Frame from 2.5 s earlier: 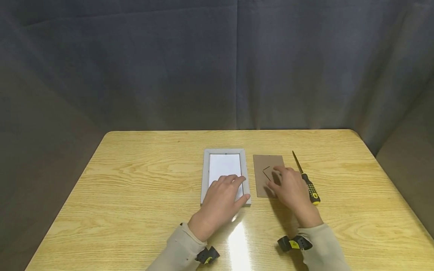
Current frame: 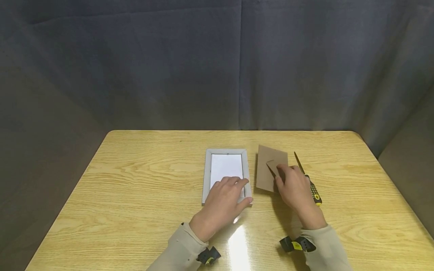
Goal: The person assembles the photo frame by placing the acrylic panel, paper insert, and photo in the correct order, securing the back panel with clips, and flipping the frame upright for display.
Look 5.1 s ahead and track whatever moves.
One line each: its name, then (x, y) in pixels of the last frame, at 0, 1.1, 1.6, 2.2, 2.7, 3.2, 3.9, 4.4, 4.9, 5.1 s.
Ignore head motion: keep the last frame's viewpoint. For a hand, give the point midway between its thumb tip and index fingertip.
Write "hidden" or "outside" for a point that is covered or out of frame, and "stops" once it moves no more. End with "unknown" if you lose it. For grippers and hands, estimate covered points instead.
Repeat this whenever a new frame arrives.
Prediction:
brown cardboard back panel with stand: (272, 170) (261, 167) (254, 167) (240, 169) (231, 170) (228, 172) stops
left hand: (249, 186) (234, 174) (227, 169) (219, 165) (214, 162) stops
right hand: (275, 169) (263, 168) (257, 168) (244, 168) (235, 170) (232, 172) (231, 174) stops

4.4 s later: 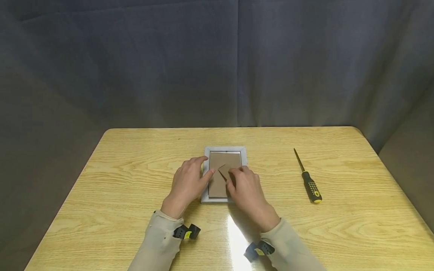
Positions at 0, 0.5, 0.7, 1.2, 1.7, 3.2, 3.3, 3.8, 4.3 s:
left hand: (212, 162) (212, 162) (212, 162) (213, 162) (213, 162) (215, 165) (216, 166) (221, 169) (229, 172)
right hand: (229, 173) (229, 172) (229, 172) (228, 173) (229, 173) (227, 175) (227, 175) (234, 167) (258, 159)

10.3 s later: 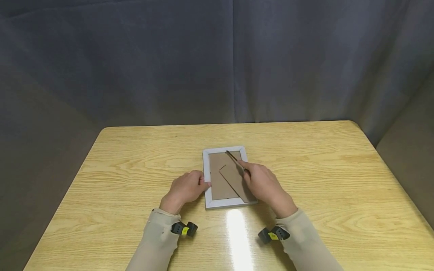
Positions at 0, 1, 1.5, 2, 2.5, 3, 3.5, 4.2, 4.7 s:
black and yellow screwdriver: (248, 173) (245, 174) (245, 173) (245, 173) (245, 174) (246, 174) (246, 174) (239, 172) (238, 179)
right hand: (241, 164) (239, 166) (238, 166) (239, 167) (239, 167) (239, 168) (239, 167) (233, 165) (232, 173)

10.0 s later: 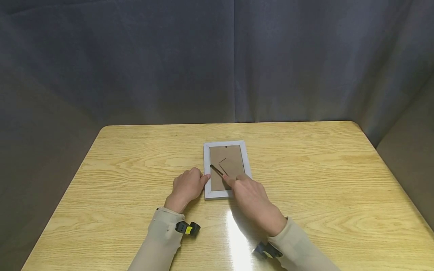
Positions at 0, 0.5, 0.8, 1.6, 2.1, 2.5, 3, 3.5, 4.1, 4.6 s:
black and yellow screwdriver: (236, 187) (236, 188) (236, 187) (237, 187) (236, 187) (249, 175) (265, 174) (263, 177) (260, 178) (258, 178)
right hand: (230, 179) (230, 179) (230, 179) (230, 180) (230, 180) (241, 168) (256, 165) (253, 168) stops

